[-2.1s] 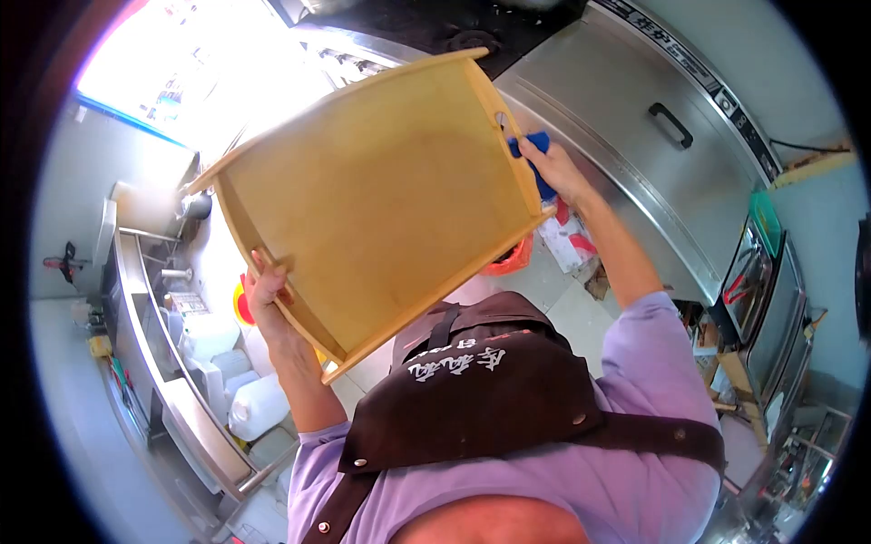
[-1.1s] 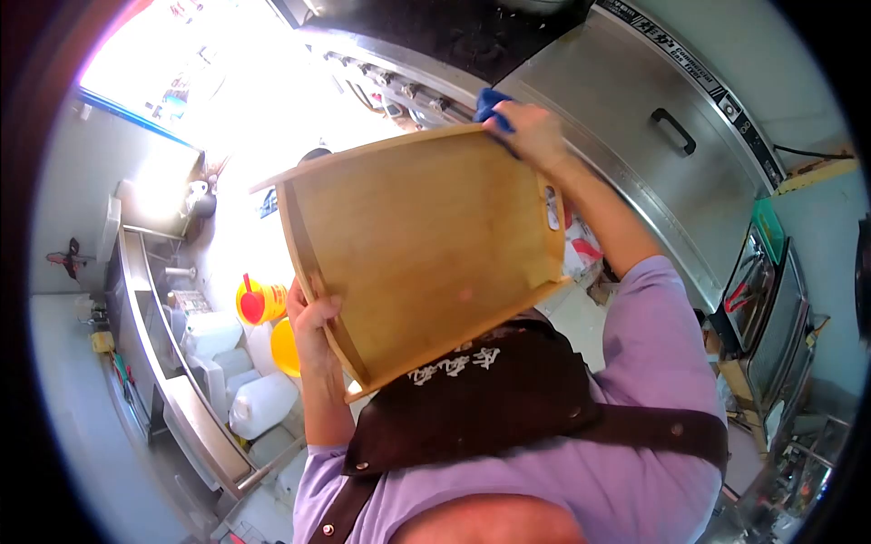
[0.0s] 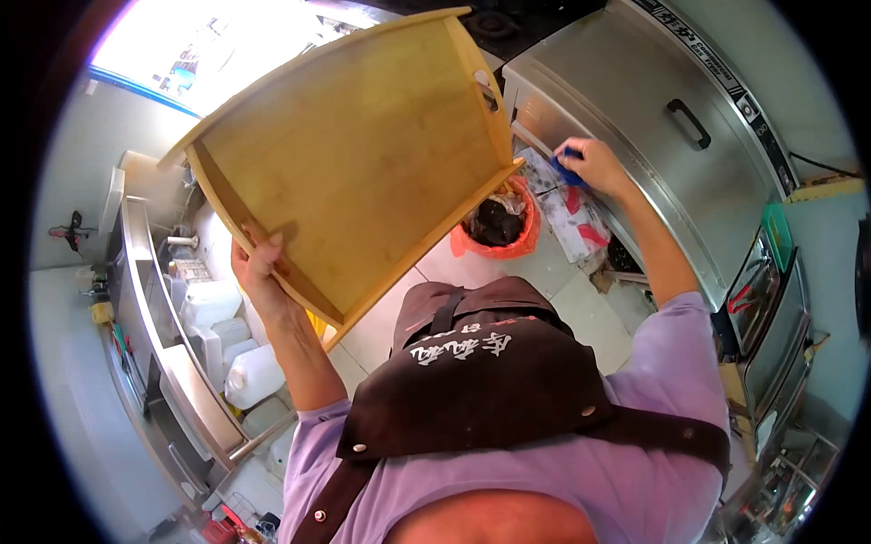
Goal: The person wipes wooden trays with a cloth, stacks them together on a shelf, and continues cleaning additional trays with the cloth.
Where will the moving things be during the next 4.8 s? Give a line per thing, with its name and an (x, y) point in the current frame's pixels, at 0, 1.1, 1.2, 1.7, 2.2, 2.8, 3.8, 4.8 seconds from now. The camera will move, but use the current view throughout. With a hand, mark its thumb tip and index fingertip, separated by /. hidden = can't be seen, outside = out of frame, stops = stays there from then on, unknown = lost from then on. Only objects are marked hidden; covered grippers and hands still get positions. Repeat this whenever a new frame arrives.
wooden serving tray: (351, 166) (387, 180) (395, 174) (403, 174) (400, 186) (395, 182) (403, 186) (429, 171)
blue cleaning cloth: (566, 165) (497, 200) (455, 238) (459, 267) (447, 122) (446, 217) (506, 72) (357, 121)
left hand: (276, 232)/(259, 208) (323, 206)/(310, 177) (340, 198)/(326, 172) (336, 206)/(329, 185) (328, 214)/(327, 188) (317, 218)/(315, 193) (322, 241)/(319, 205) (353, 171)/(353, 163)
right hand: (560, 162)/(560, 156) (487, 195)/(482, 182) (448, 236)/(442, 220) (451, 269)/(429, 260) (458, 82)/(439, 79) (452, 212)/(434, 201) (496, 85)/(486, 64) (350, 131)/(327, 95)

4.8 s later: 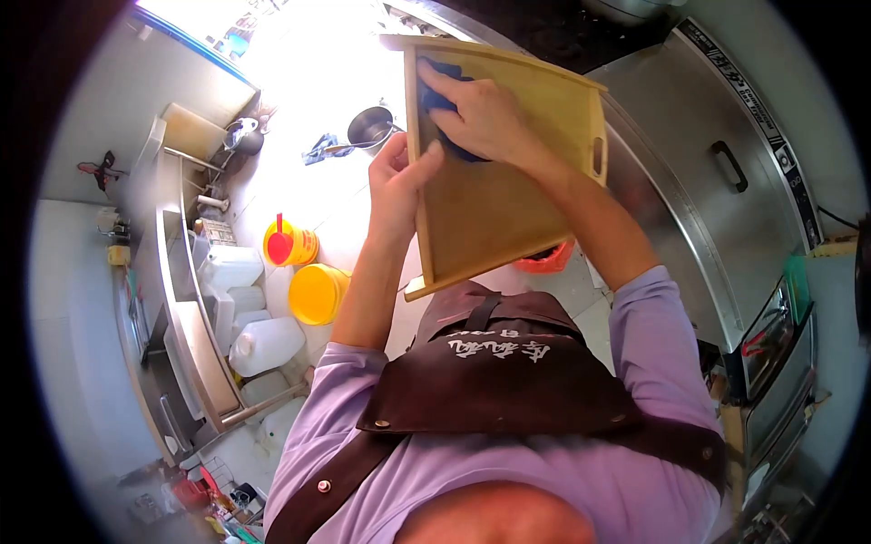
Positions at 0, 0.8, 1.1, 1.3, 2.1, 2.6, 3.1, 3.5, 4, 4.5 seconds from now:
wooden serving tray: (506, 163) (502, 131) (503, 137) (505, 139) (471, 114) (459, 113) (477, 127) (465, 105) (459, 108) (442, 122)
blue cleaning cloth: (446, 103) (432, 134) (434, 171) (456, 185) (514, 187) (553, 198) (590, 188) (588, 202) (586, 195) (599, 193)
left hand: (435, 148)/(434, 141) (412, 122)/(419, 117) (412, 131)/(418, 125) (411, 129)/(418, 122) (404, 126)/(394, 110) (394, 135)/(379, 114) (405, 149)/(390, 128) (397, 149)/(380, 121) (365, 157)/(354, 132) (349, 163)/(344, 142)
right hand: (438, 111)/(420, 73) (423, 126)/(416, 115) (443, 201)/(421, 184) (456, 210)/(436, 191) (509, 210)/(499, 198) (553, 188)/(555, 175) (598, 199)/(598, 190) (578, 174)/(579, 182) (586, 166)/(581, 171) (612, 170)/(601, 168)

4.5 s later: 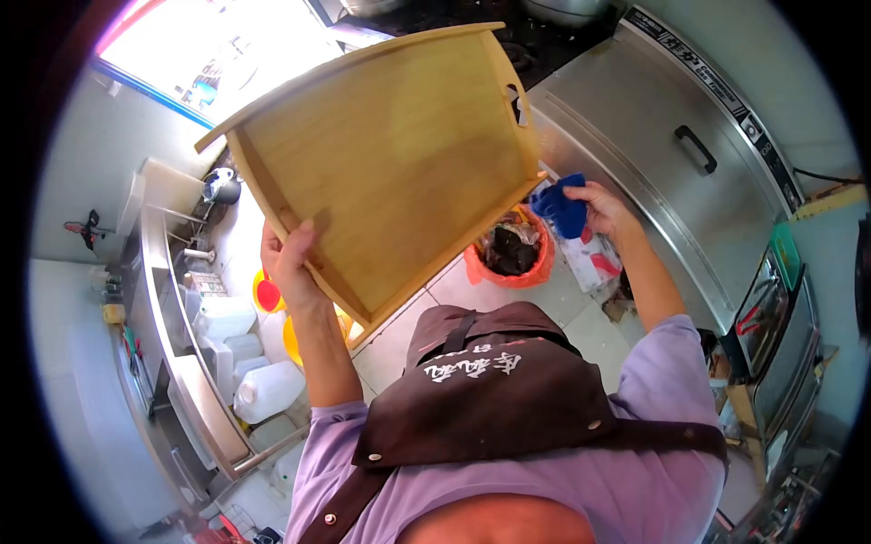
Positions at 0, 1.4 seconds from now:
wooden serving tray: (385, 170) (421, 208)
blue cleaning cloth: (561, 205) (474, 95)
left hand: (304, 225)/(298, 203) (364, 246)/(352, 223)
right hand: (570, 180)/(559, 180) (479, 104)/(477, 88)

